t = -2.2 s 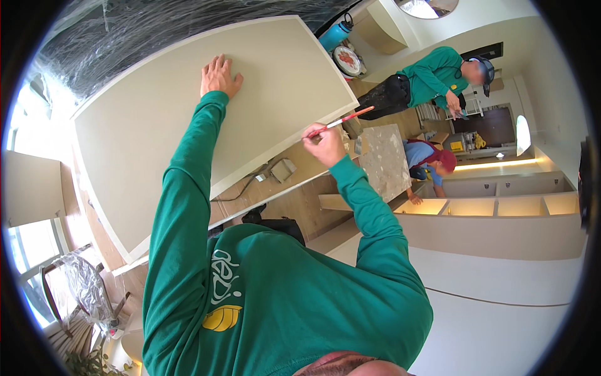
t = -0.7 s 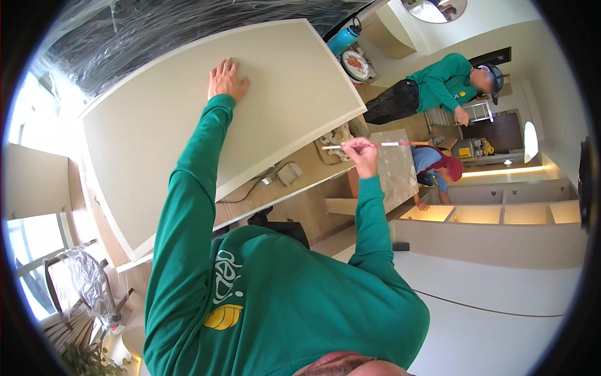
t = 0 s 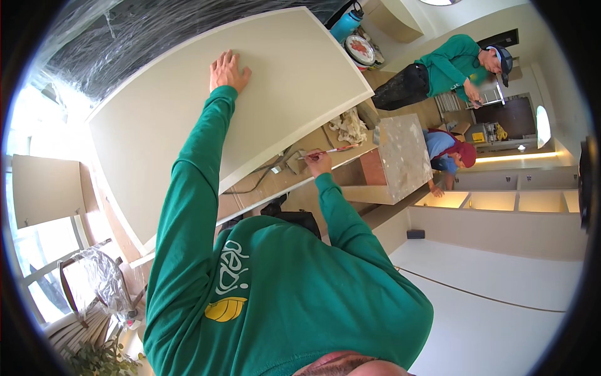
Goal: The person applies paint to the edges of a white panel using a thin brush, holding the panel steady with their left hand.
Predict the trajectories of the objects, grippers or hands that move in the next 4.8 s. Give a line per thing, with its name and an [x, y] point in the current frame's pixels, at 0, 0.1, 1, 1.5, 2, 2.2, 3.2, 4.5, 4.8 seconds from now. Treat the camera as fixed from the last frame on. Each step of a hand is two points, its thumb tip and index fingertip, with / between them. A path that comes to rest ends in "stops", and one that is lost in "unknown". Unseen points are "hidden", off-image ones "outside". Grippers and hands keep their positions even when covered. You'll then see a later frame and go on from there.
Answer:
thin red-handled paintbrush: [329, 151] [329, 152] [363, 133] [350, 112] [351, 111] [350, 109] [382, 95] [350, 115] [349, 121]
right hand: [305, 156]/[307, 155] [307, 157]/[309, 155] [340, 135]/[341, 133] [315, 125]/[318, 124] [315, 125]/[318, 124] [314, 126]/[317, 125] [351, 104]/[356, 104] [316, 126]/[319, 126] [316, 129]/[319, 128]

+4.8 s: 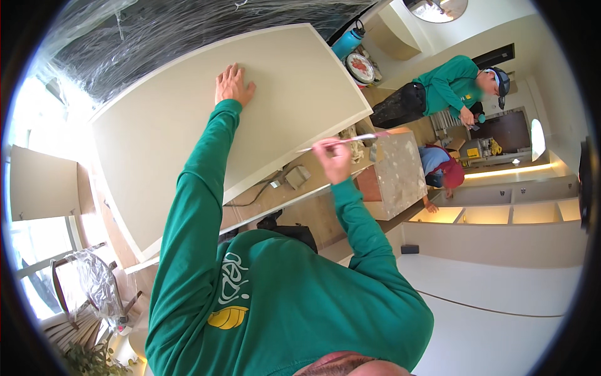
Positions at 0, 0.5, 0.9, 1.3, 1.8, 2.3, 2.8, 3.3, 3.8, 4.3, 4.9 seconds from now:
thin red-handled paintbrush: [349, 140] [332, 182] [325, 177] [336, 180] [356, 168] [329, 160] [311, 148] [312, 148] [320, 143] [339, 133] [320, 143]
left hand: [251, 83]/[241, 68] [249, 83]/[240, 68] [251, 84]/[240, 68] [251, 82]/[241, 66] [214, 87]/[209, 72] [185, 85]/[174, 76] stops
right hand: [317, 147]/[320, 146] [308, 179]/[311, 177] [304, 179]/[306, 177] [315, 177]/[317, 174] [341, 165]/[336, 163] [297, 166]/[301, 159] [276, 167]/[278, 162] [279, 165]/[281, 161] [288, 161]/[291, 158] [311, 146]/[315, 144] [289, 161]/[291, 159]

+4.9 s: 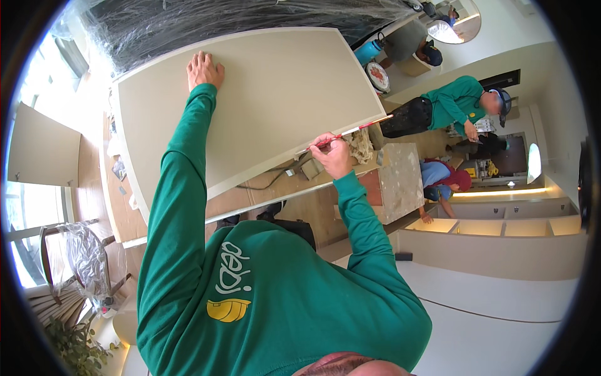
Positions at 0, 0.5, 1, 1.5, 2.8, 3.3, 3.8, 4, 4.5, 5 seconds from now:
thin red-handled paintbrush: [344, 133] [368, 124] [341, 138] [315, 147] [366, 126] [357, 132] [352, 135] [365, 130] [386, 135] [343, 172]
right hand: [313, 147]/[316, 145] [342, 133]/[346, 132] [307, 150]/[310, 148] [281, 162]/[284, 159] [340, 134]/[343, 134] [327, 140]/[331, 139] [321, 144]/[325, 142] [335, 139]/[338, 137] [360, 135]/[364, 135] [323, 167]/[326, 167]

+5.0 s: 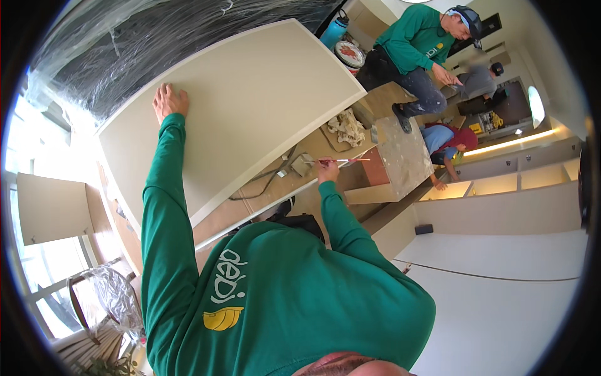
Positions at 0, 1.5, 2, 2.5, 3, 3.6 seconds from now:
thin red-handled paintbrush: [337, 161] [340, 191] [320, 185] [279, 179] [275, 171] [281, 166]
left hand: [181, 90]/[168, 83] [180, 110]/[170, 97] [191, 106]/[177, 91] stops
right hand: [316, 160]/[319, 159] [335, 179]/[336, 180] [299, 186]/[306, 179] [245, 194]/[250, 186] [243, 190]/[246, 184] [248, 186]/[251, 180]

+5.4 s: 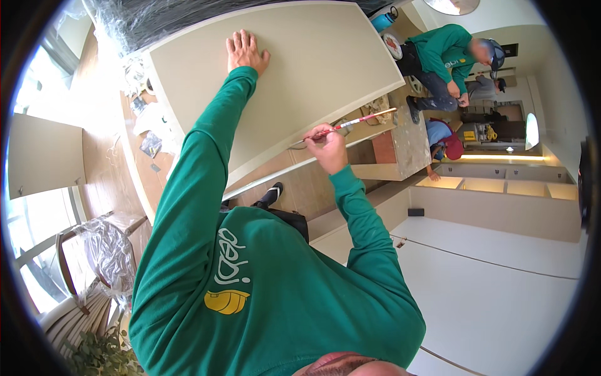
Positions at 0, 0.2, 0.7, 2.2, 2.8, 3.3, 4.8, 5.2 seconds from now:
thin red-handled paintbrush: [344, 126] [341, 126] [360, 116] [364, 116] [362, 111] [364, 112] [351, 133] [350, 127]
right hand: [307, 140]/[310, 136] [306, 139]/[309, 135] [328, 126]/[332, 123] [331, 122]/[335, 121] [333, 121]/[338, 118] [333, 121]/[338, 119] [313, 137]/[316, 136] [312, 135]/[317, 133]

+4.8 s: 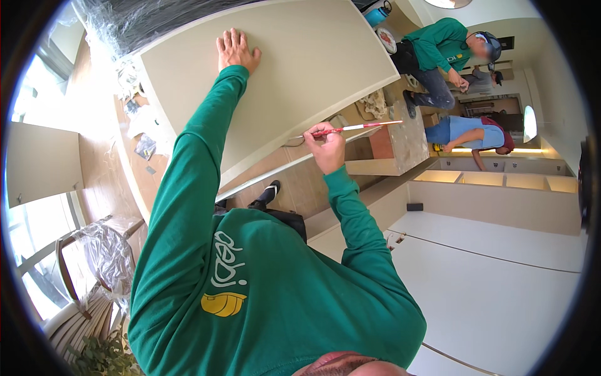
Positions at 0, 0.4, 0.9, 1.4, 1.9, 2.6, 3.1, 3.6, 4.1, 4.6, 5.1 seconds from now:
thin red-handled paintbrush: [345, 129] [344, 123] [362, 111] [355, 124] [349, 160] [363, 141] [355, 131] [365, 149] [335, 173] [316, 154] [318, 142]
left hand: [253, 49]/[238, 31] [254, 48]/[239, 31] [253, 48]/[238, 30] [253, 49]/[238, 32] [251, 49]/[237, 32] [240, 49]/[231, 31] [234, 52]/[224, 35] [240, 52]/[230, 34] [254, 78]/[249, 50] unknown
right hand: [306, 134]/[309, 133] [306, 132]/[311, 129] [328, 118]/[332, 117] [320, 124]/[325, 122] [314, 151]/[316, 150] [346, 131]/[347, 132] [339, 126]/[340, 128] [354, 133]/[352, 136] [315, 164]/[317, 161] [273, 161]/[276, 157] [269, 156]/[272, 153]

